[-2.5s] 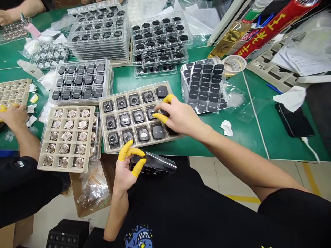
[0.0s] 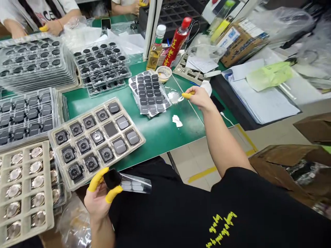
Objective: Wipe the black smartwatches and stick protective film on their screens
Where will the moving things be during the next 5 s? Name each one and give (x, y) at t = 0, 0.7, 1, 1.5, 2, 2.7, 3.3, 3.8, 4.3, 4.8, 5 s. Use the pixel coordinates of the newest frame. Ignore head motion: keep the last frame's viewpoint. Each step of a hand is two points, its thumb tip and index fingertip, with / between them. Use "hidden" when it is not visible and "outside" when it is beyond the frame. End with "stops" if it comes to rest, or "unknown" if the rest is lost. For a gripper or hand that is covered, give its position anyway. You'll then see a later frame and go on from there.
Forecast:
black smartwatch: (112, 179) (112, 174) (118, 170) (113, 182) (113, 178) (113, 177) (113, 177) (112, 186) (111, 178) stops
small white wiping cloth: (177, 121) (178, 120) (171, 121) (111, 183) (114, 177) (109, 174) (110, 178) (102, 185) (111, 170) (107, 162) (105, 175)
clear sheet of black screen films: (134, 184) (135, 180) (139, 178) (137, 191) (135, 189) (135, 189) (135, 188) (137, 196) (133, 193) stops
left hand: (120, 187)/(104, 171) (120, 181)/(103, 166) (127, 182)/(114, 161) (128, 187)/(118, 167) (126, 193)/(110, 168) (126, 186)/(112, 165) (123, 192)/(111, 166) (128, 196)/(115, 168) (123, 196)/(106, 169) (122, 197)/(108, 170) (124, 199)/(108, 170)

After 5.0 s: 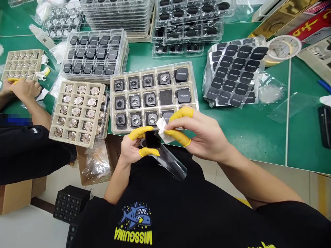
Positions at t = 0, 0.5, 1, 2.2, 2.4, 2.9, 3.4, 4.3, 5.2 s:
black smartwatch: (153, 139) (151, 141) (155, 142) (153, 143) (153, 144) (153, 139) (147, 146) (152, 140) (155, 146)
small white wiping cloth: (164, 130) (157, 138) (152, 129) (165, 131) (157, 137) (157, 127) (148, 140) hidden (258, 124)
clear sheet of black screen films: (172, 163) (172, 166) (173, 166) (172, 169) (172, 170) (168, 164) (170, 169) (173, 159) (175, 150)
left hand: (159, 160)/(152, 129) (158, 163)/(151, 131) (159, 162)/(152, 132) (155, 166)/(152, 132) (155, 167)/(153, 133) (160, 158)/(151, 131) (159, 164)/(155, 134) (160, 156)/(148, 129) (159, 162)/(153, 136)
right hand: (167, 129)/(164, 132) (159, 144)/(156, 145) (159, 128)/(154, 130) (170, 132)/(167, 135) (162, 144)/(160, 145) (162, 126)/(159, 131) (153, 142)/(149, 144) unknown

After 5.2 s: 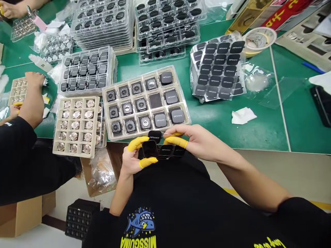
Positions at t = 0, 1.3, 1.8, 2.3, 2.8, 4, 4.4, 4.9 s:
clear sheet of black screen films: (169, 150) (173, 144) (174, 144) (173, 157) (171, 159) stops
black protective film with white logo: (155, 136) (162, 131) (171, 118) (168, 134) (153, 148) stops
left hand: (155, 164)/(147, 139) (163, 168)/(153, 143) (160, 165)/(151, 142) (158, 163)/(151, 138) (160, 167)/(154, 137) (160, 166)/(153, 136) (160, 166)/(154, 136) (155, 165)/(152, 136)
right hand: (164, 140)/(164, 141) (161, 125)/(168, 129) (170, 113)/(177, 116) (172, 127)/(179, 129) (152, 144)/(161, 147) (152, 142)/(161, 145) stops

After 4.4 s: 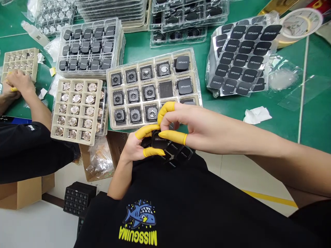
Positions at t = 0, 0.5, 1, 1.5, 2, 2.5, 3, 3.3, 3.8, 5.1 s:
black smartwatch: (159, 140) (159, 139) (157, 138) (159, 136) (156, 128) (167, 88) stops
black smartwatch: (164, 70) (164, 70) (164, 70) (164, 70) (164, 70) (164, 70) (164, 70) (164, 70) (161, 67) (161, 141)
clear sheet of black screen films: (177, 153) (177, 153) (176, 154) (167, 161) (168, 159) (163, 145) (158, 144) (155, 145) (159, 145) (166, 161)
black protective film with white logo: (160, 139) (159, 138) (157, 137) (159, 135) (156, 127) (167, 88) stops
left hand: (164, 159)/(160, 127) (160, 158)/(158, 127) (161, 156)/(157, 126) (164, 158)/(158, 131) (163, 145)/(150, 122) (155, 141)/(141, 115) (145, 139)/(138, 117) (139, 141)/(133, 120) (141, 138)/(135, 119) (161, 152)/(154, 124)
right hand: (160, 134)/(169, 137) (160, 132)/(169, 136) (161, 133)/(163, 126) (149, 143)/(158, 135) (151, 132)/(148, 129) (164, 80)/(164, 85) (161, 68)/(161, 63) (160, 72)/(159, 67) (157, 76)/(162, 66) (156, 139)/(162, 134)

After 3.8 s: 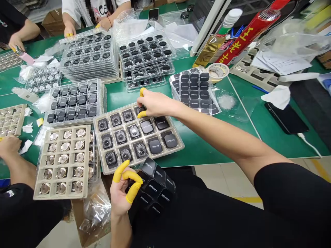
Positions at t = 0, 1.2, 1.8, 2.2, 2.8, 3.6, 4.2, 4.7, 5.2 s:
black smartwatch: (141, 111) (156, 183) (158, 185) (148, 179) (147, 178) (149, 182) (149, 182) (149, 176) (150, 178)
small white wiping cloth: (226, 131) (226, 131) (226, 131) (226, 131) (226, 131) (156, 188) (156, 188) (156, 172) (150, 160)
clear sheet of black screen films: (156, 187) (168, 205) (166, 206) (169, 190) (168, 186) (168, 207) (164, 206) (164, 197) (164, 198)
left hand: (137, 182)/(128, 163) (159, 195)/(146, 163) (166, 198)/(153, 171) (155, 192)/(140, 170) (155, 191)/(140, 170) (165, 199)/(155, 169) (163, 201)/(153, 167) (159, 200)/(146, 166) (158, 200)/(146, 166)
right hand: (140, 117)/(142, 109) (151, 184)/(155, 176) (158, 181)/(164, 186) (241, 103)/(244, 103) (231, 112)/(236, 108) (159, 184)/(158, 187) (160, 189)/(158, 188) (163, 174)/(159, 175) (157, 166)/(153, 167)

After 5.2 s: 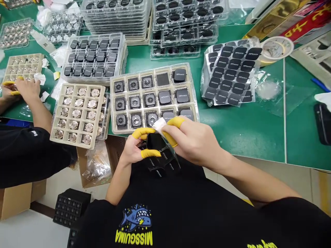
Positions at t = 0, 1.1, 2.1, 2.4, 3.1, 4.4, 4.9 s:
black smartwatch: (155, 141) (153, 142) (153, 146) (149, 146) (152, 146) (151, 143) (149, 142)
small white wiping cloth: (160, 125) (168, 137) (155, 147) (148, 141) (153, 147) (154, 144) (167, 134)
clear sheet of black screen films: (164, 160) (161, 163) (160, 170) (159, 172) (159, 169) (162, 168) (162, 164)
left hand: (159, 159)/(153, 132) (158, 163)/(153, 134) (153, 167)/(153, 136) (154, 169)/(153, 137) (159, 168)/(159, 137) (156, 165)/(150, 133) (154, 162)/(147, 134)
right hand: (167, 130)/(162, 131) (172, 139)/(168, 139) (162, 154)/(157, 153) (154, 147)/(151, 146) (162, 153)/(158, 154) (160, 151)/(155, 151) (170, 139)/(167, 140)

